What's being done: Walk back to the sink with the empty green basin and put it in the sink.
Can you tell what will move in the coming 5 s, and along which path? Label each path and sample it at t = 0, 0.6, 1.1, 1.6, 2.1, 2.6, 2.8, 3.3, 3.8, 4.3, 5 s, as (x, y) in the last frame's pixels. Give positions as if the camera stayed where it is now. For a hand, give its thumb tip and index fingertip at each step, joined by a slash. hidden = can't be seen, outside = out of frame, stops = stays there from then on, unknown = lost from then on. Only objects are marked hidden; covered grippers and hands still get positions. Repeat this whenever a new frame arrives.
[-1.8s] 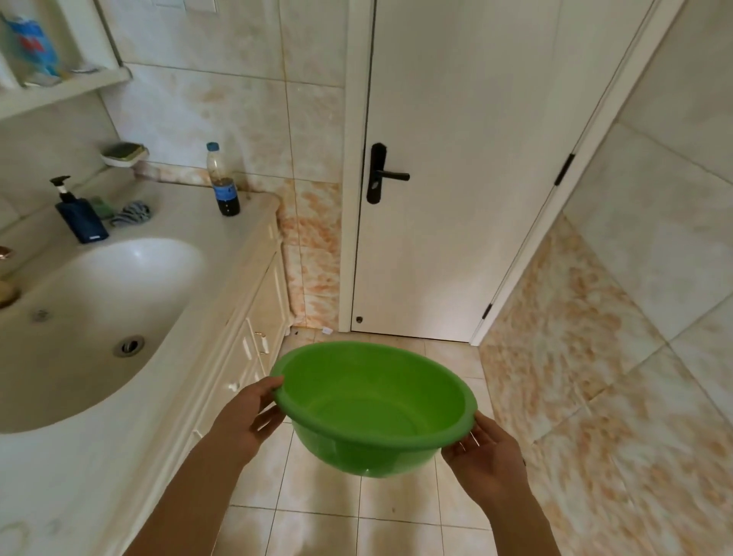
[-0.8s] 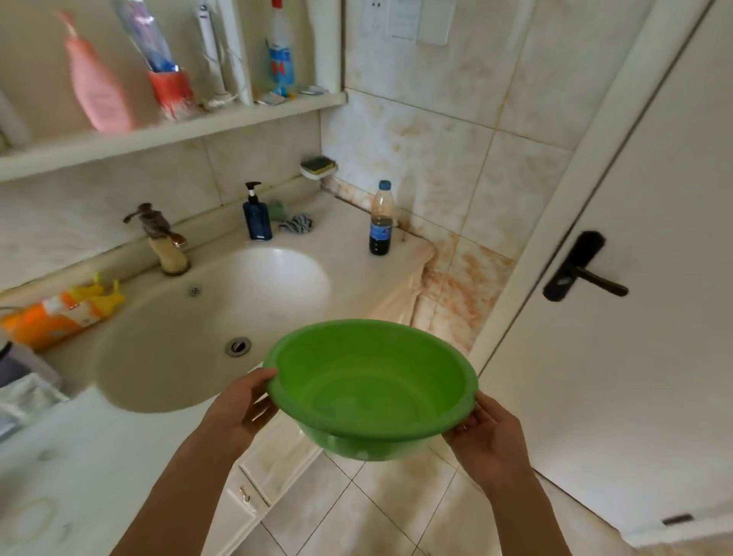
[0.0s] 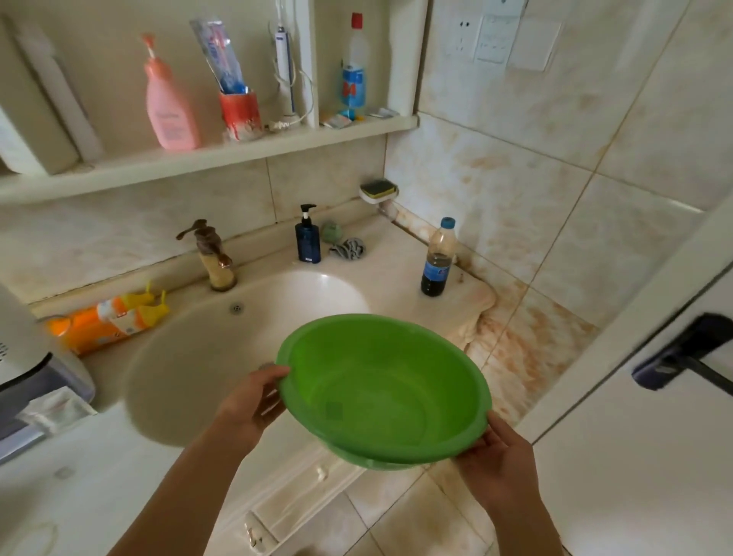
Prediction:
green plastic basin: (384, 390) (305, 349) (260, 358) (265, 359) (263, 356) (265, 357) (265, 358) (265, 359) (265, 357) (268, 346) (265, 348)
left hand: (290, 370)/(287, 369) (237, 370)/(232, 370) (200, 401)/(196, 412) (201, 404)/(199, 409) (203, 404)/(199, 409) (202, 400)/(200, 404) (201, 400)/(199, 405) (201, 400)/(197, 406) (201, 396)/(199, 402) (205, 382)/(205, 385) (204, 388)/(205, 395)
right hand: (480, 413)/(478, 419) (386, 357)/(377, 367) (319, 328)/(321, 336) (324, 336)/(325, 332) (324, 337)/(335, 335) (325, 340)/(337, 340) (326, 341)/(336, 344) (327, 343)/(337, 344) (326, 338)/(338, 342) (327, 332)/(341, 334) (323, 333)/(339, 331)

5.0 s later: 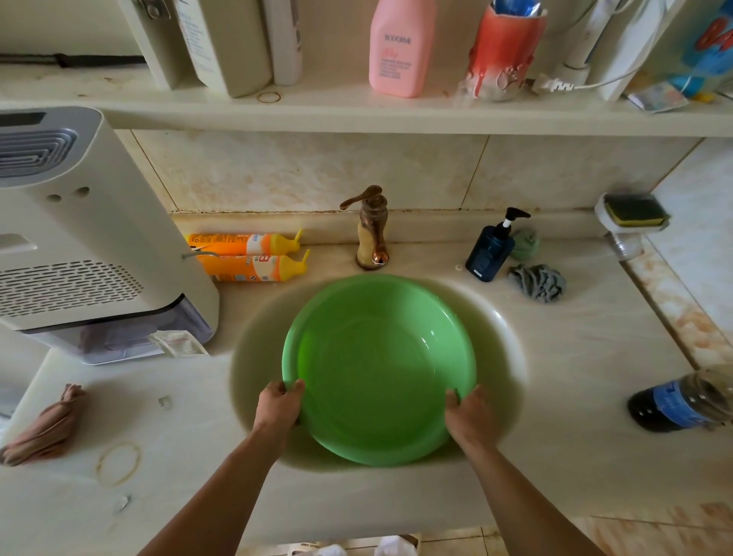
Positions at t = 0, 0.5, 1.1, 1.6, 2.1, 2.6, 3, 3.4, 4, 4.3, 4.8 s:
left hand: (302, 383)/(300, 388) (300, 392)/(301, 392) (302, 396)/(300, 398) (300, 393)/(298, 397) (298, 395)/(296, 400) (299, 392)/(297, 397) (296, 394)/(296, 402) (298, 398)/(296, 403) (298, 402)/(295, 406) (299, 400)/(296, 403) (300, 393)/(295, 400)

